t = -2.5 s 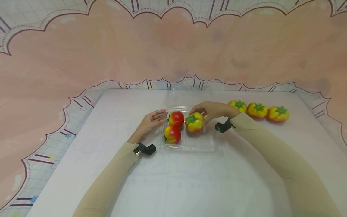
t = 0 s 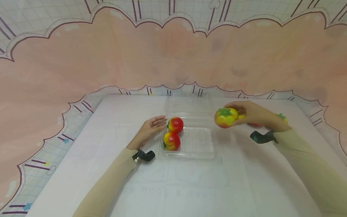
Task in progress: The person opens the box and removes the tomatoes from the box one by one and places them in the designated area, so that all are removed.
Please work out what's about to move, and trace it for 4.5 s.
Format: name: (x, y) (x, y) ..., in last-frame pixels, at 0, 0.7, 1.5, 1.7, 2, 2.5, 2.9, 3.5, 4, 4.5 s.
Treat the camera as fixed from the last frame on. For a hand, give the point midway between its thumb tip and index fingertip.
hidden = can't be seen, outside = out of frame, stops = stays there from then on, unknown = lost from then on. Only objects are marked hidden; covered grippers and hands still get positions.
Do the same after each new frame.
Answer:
red and yellow toy tomato: (226, 118) (236, 118) (237, 122) (237, 123) (237, 124) (237, 127) stops
right hand: (223, 116) (234, 118) (236, 121) (236, 122) (236, 123) (235, 126) stops

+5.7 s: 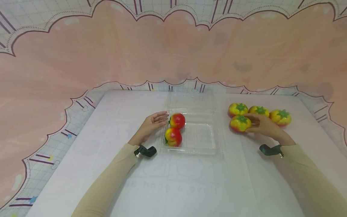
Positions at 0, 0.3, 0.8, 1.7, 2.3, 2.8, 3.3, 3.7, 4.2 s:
right hand: (240, 123) (239, 123) (239, 123) (239, 122) (240, 123) (241, 123) (243, 119) (244, 114) (237, 110)

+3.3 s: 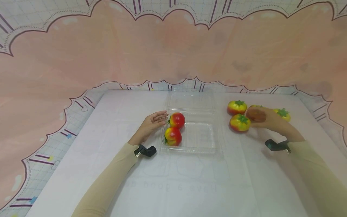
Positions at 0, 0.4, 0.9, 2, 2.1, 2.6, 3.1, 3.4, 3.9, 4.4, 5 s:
right hand: (243, 118) (243, 113) (237, 109) (210, 106) (208, 106) (196, 107) (186, 111) (181, 113) (176, 115) (174, 116) (174, 119)

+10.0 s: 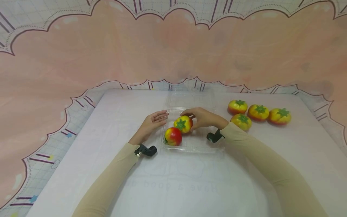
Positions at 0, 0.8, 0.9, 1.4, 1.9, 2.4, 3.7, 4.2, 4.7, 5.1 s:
red and yellow toy tomato: (183, 124) (186, 122) (187, 121) (188, 120) (190, 118) (192, 117) (213, 110) (223, 110) (237, 110) (247, 108)
right hand: (181, 124) (183, 122) (184, 121) (186, 120) (188, 119) (190, 117) (211, 110) (223, 110) (237, 110) (247, 109)

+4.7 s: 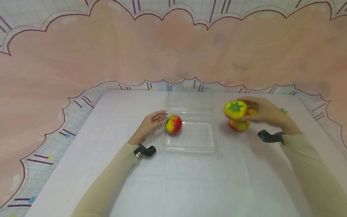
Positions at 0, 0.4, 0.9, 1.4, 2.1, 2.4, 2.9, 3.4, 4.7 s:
red and yellow toy tomato: (236, 110) (245, 108) (255, 111) (259, 114) (264, 120) (264, 122) (263, 125) stops
right hand: (235, 110) (245, 109) (254, 110) (258, 115) (263, 120) (263, 121) (262, 124) (260, 126) (259, 126)

